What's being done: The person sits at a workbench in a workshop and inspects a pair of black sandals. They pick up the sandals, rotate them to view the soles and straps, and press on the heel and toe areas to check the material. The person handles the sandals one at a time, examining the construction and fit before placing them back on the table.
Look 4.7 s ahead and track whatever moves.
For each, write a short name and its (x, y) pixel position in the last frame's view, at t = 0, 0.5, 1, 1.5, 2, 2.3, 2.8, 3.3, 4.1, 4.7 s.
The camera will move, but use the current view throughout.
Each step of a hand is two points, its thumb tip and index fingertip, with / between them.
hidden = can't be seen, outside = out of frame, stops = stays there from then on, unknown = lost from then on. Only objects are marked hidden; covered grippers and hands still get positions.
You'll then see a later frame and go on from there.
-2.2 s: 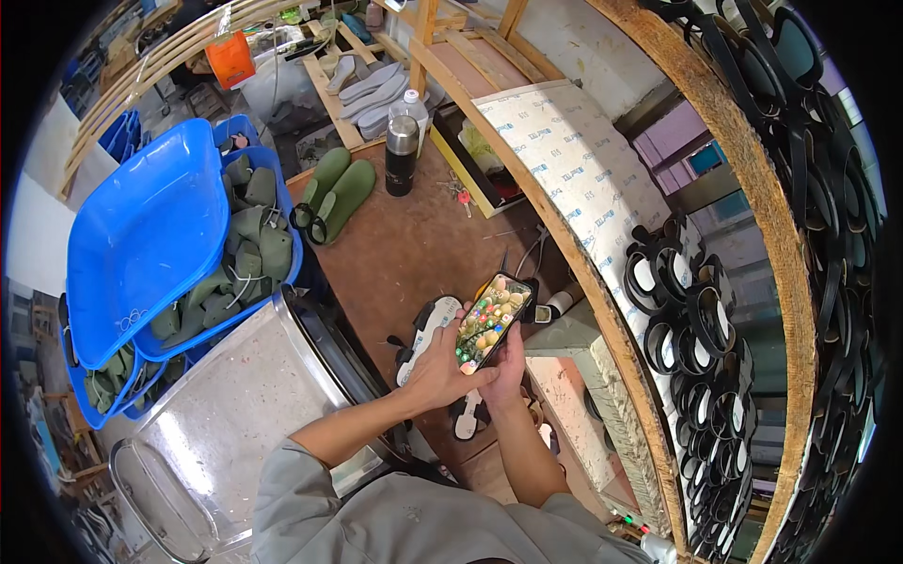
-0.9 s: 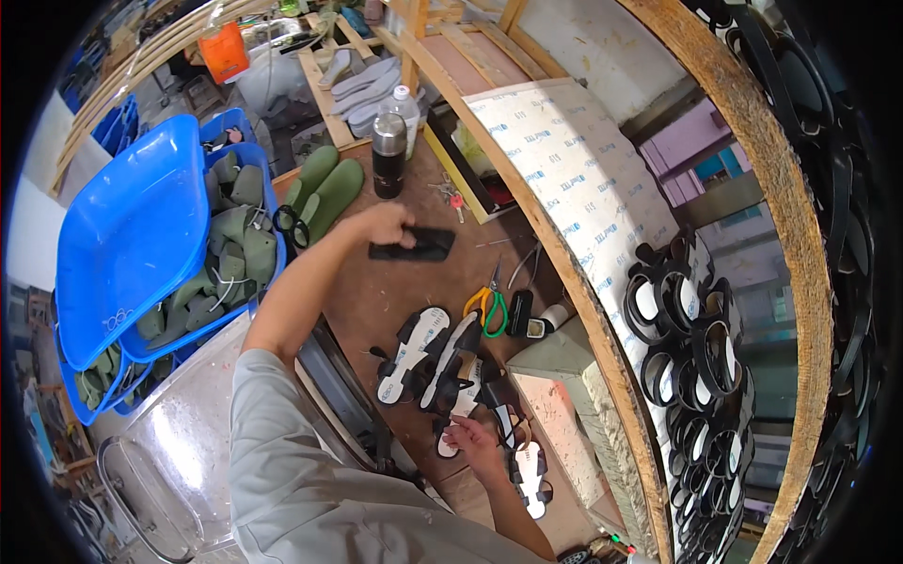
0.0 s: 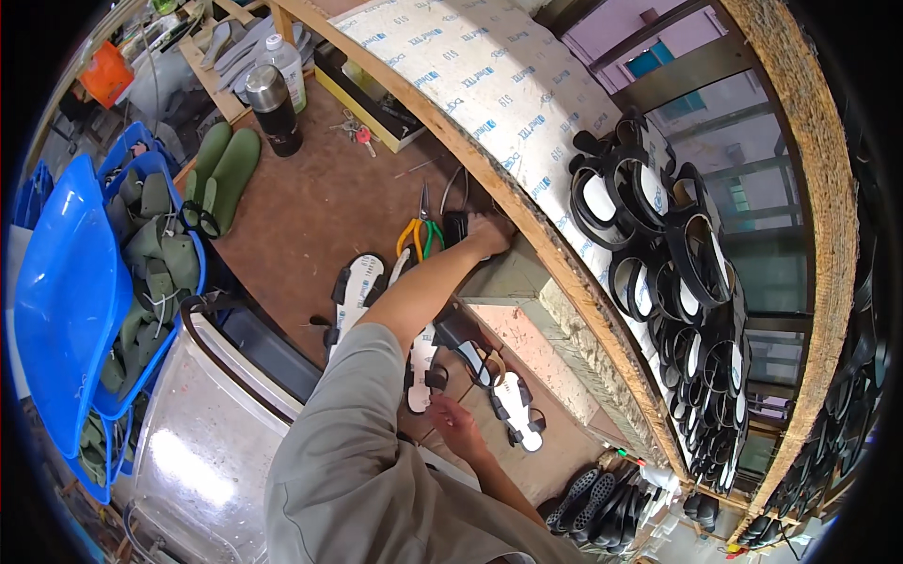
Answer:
white block heel with dark top: (480, 242) (475, 245) (465, 382) (471, 432) (511, 406) (517, 400) (510, 409) stops
black sandal with blue insole: (516, 410) (516, 410) (522, 404) (543, 426) (548, 418) (544, 415) (537, 409) stops
left hand: (515, 235)/(507, 216) (491, 226)/(501, 199) (464, 369)/(450, 349) (468, 435)/(459, 407) (502, 406)/(501, 388) (510, 401)/(509, 378) (441, 461)/(435, 445) (343, 469)/(334, 461) (332, 464)/(332, 461) (346, 486)/(341, 481)
right hand: (433, 416)/(432, 399) (486, 423)/(490, 410) (510, 421)/(534, 396) (542, 429)/(556, 413) (565, 419)/(571, 412) (567, 411)/(576, 405) (531, 457)/(544, 449) (483, 465)/(484, 459) (437, 450)/(441, 445) (452, 437)/(457, 431)

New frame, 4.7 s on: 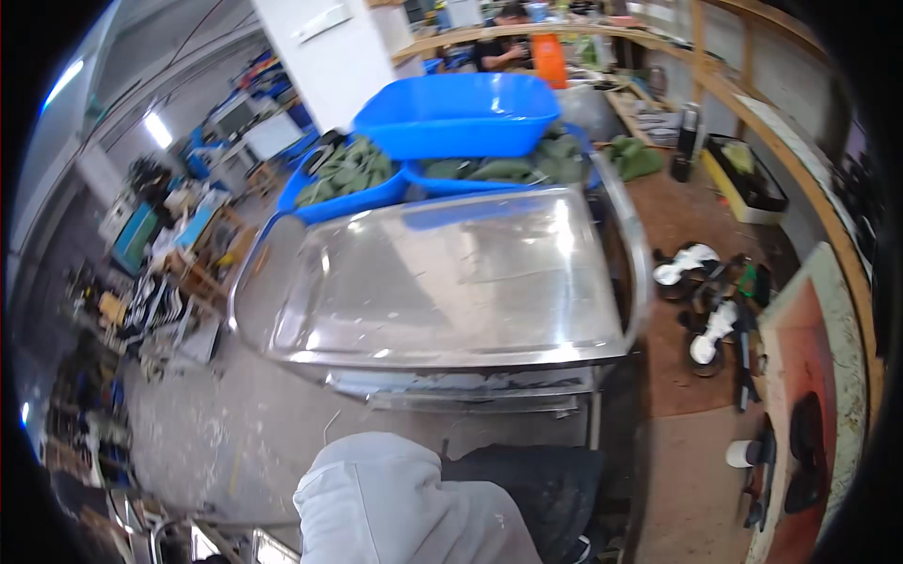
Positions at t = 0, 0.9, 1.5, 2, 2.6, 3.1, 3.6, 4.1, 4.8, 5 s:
wooden stool with black cushion: hidden (419, 509) (418, 526) (420, 519) (418, 508) (430, 473) hidden hidden hidden hidden
left hand: (449, 470)/(447, 465) (426, 487)/(422, 470) (429, 503)/(429, 488) (425, 497)/(421, 490) (421, 481)/(413, 474) (495, 486)/(479, 470) (511, 436)/(510, 448) (540, 456)/(539, 450) (520, 503)/(532, 499) (535, 506)/(543, 507)
right hand: (594, 526)/(601, 527) (526, 473)/(530, 468) (466, 488)/(467, 471) (469, 487)/(472, 478) (457, 475)/(469, 459) (536, 538)/(537, 544) (580, 512)/(586, 519) (527, 551)/(540, 559) outside (542, 523)/(552, 520)

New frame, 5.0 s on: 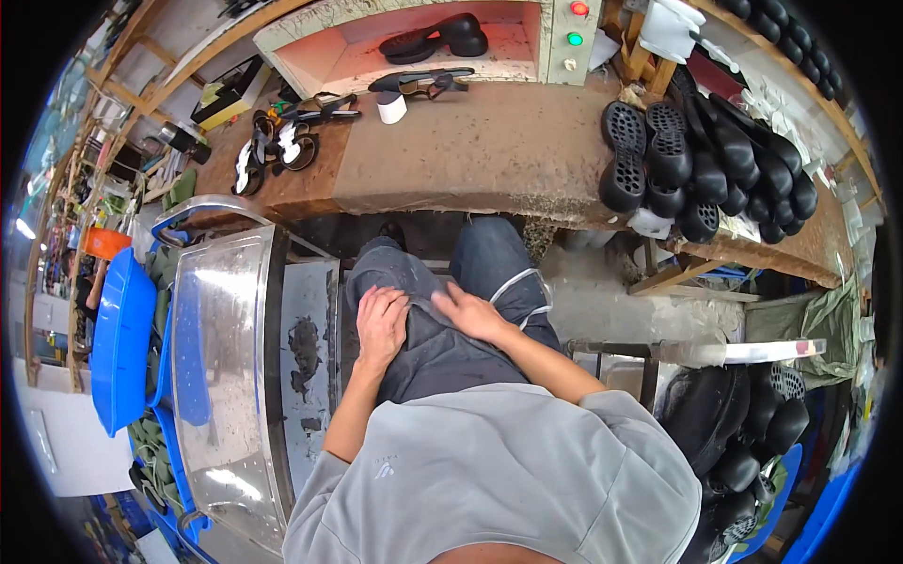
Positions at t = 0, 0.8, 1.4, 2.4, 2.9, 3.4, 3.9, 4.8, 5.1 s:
black sandal with blue insole: (422, 83) (422, 83) (422, 83) (422, 83) (422, 83) (422, 83) (422, 83) (420, 92) (372, 56)
black sandal with blue insole: (322, 110) (322, 110) (322, 110) (319, 112) (392, 107) (335, 176) (322, 197) (486, 88) (515, 45)
left hand: (406, 305)/(405, 296) (440, 284)/(431, 265) (481, 341)/(483, 323) (350, 114)/(349, 116) (424, 173)/(412, 141) (235, 203)/(323, 105) (214, 244)/(310, 114) (379, 98)/(380, 86) (327, 75)/(330, 70)
right hand: (440, 299)/(449, 291) (512, 270)/(508, 277) (593, 265)/(601, 257) (484, 142)/(489, 142) (437, 162)/(432, 154) (452, 242)/(439, 234) (442, 245)/(428, 235) (526, 124)/(531, 121) (552, 86)/(558, 80)

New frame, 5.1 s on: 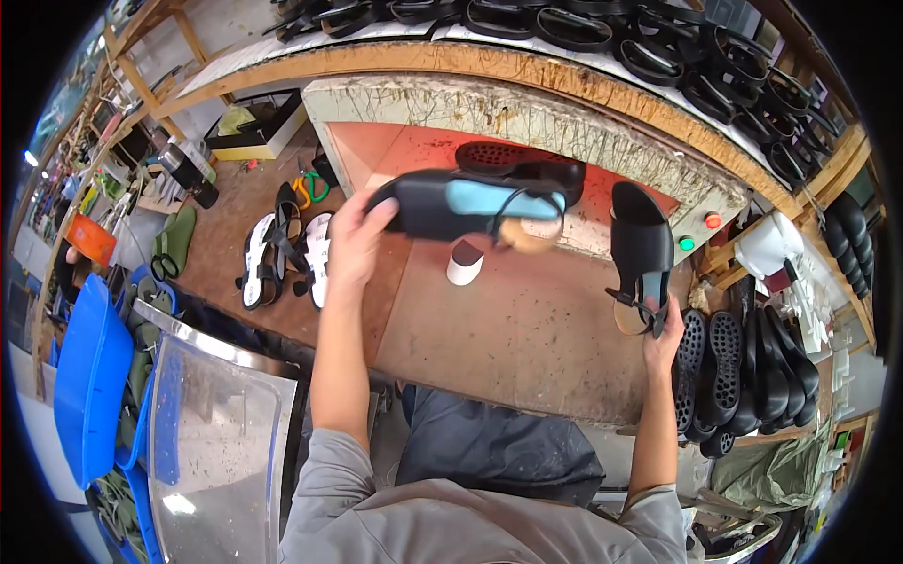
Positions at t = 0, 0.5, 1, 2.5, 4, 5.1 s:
white block heel with dark top: (464, 262) (464, 262) (446, 252) stops
black sandal with blue insole: (468, 209) (482, 348) stops
black sandal with blue insole: (641, 257) (512, 243) (500, 238) stops
left hand: (394, 205)/(398, 194) (456, 289)/(430, 259) (464, 267)/(426, 238) (400, 297)/(389, 283) (397, 300)/(388, 289) unknown
right hand: (647, 299)/(653, 289) (557, 253)/(549, 235) (551, 240)/(540, 221) (660, 256)/(671, 265) (578, 181)/(595, 164) (358, 474)/(331, 472)

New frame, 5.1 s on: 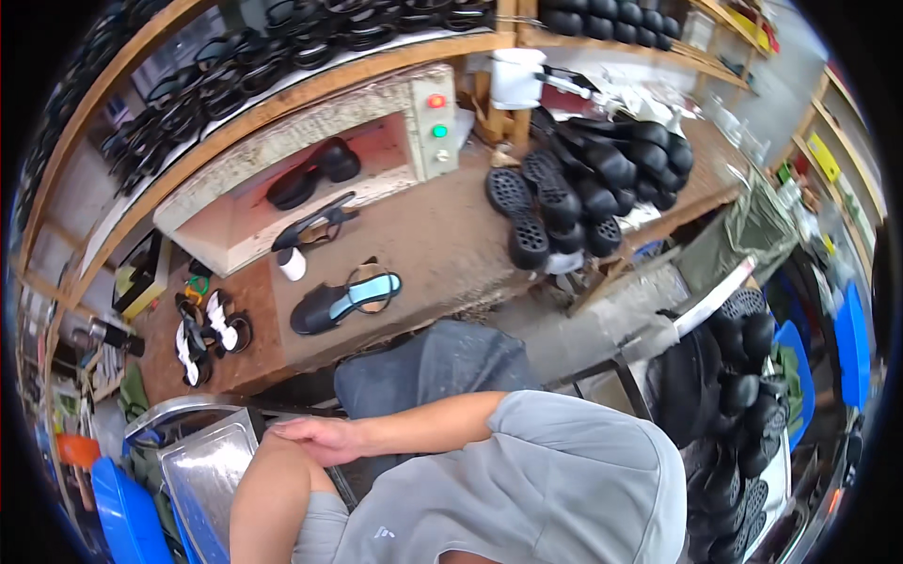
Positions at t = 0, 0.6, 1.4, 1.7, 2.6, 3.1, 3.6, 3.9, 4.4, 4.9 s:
black honeycomb shoe sole: (313, 172) (313, 172) (313, 172) (313, 172) (313, 172) (313, 172) (300, 174) (299, 176) (293, 169) (319, 206)
right hand: (277, 427)/(263, 438) (285, 438)/(281, 439) (291, 428)/(289, 429) (382, 246)/(386, 249) (439, 149)/(445, 158) (434, 153)/(446, 155) (312, 162)/(318, 134) (306, 171)/(306, 143) (306, 160)/(308, 141) (353, 204)/(363, 167)

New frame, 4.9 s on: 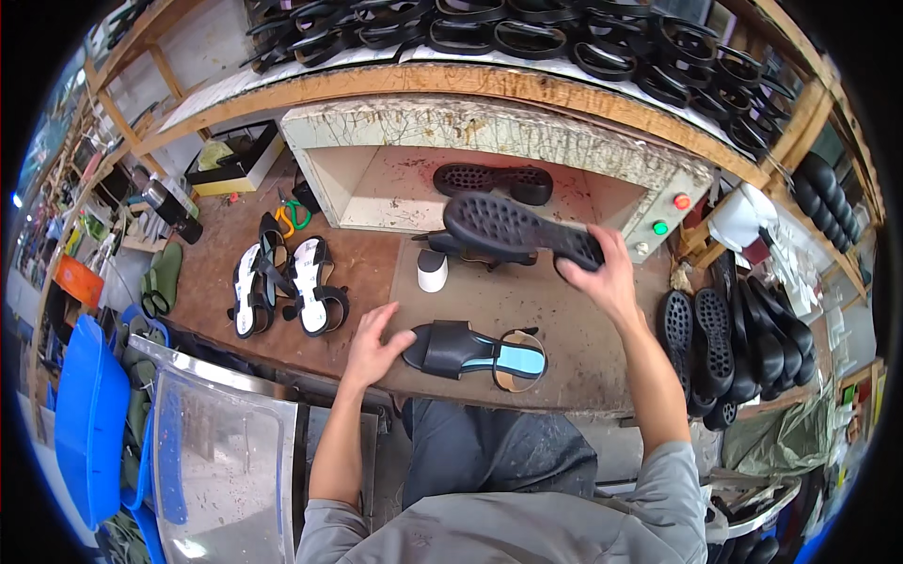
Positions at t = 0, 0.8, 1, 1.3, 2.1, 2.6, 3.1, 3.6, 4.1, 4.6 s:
black sandal with blue insole: (474, 352) (477, 364) (433, 449) (470, 479) (511, 424) (599, 418) (560, 466) (525, 469) (525, 480) (520, 510)
black honeycomb shoe sole: (522, 233) (562, 293) (535, 308) (503, 336) (503, 336) (510, 331) (506, 455) (487, 424) (489, 423) (504, 434)
left hand: (407, 330)/(397, 310) (418, 379)/(405, 367) (360, 417)/(356, 402) (428, 445)/(425, 432) (430, 355)/(422, 344) (462, 307)/(445, 292) (485, 421)/(484, 385) (485, 419)/(488, 386) (503, 457)/(495, 400) (483, 407)/(496, 391)
right hand: (568, 264)/(595, 228) (594, 331)/(625, 298) (568, 345)/(602, 307) (566, 324)/(596, 289) (526, 442)/(511, 433) (615, 438)/(596, 427) (567, 478)/(554, 467) (541, 474)/(529, 467) (540, 485)/(531, 476) (543, 498)/(534, 482)

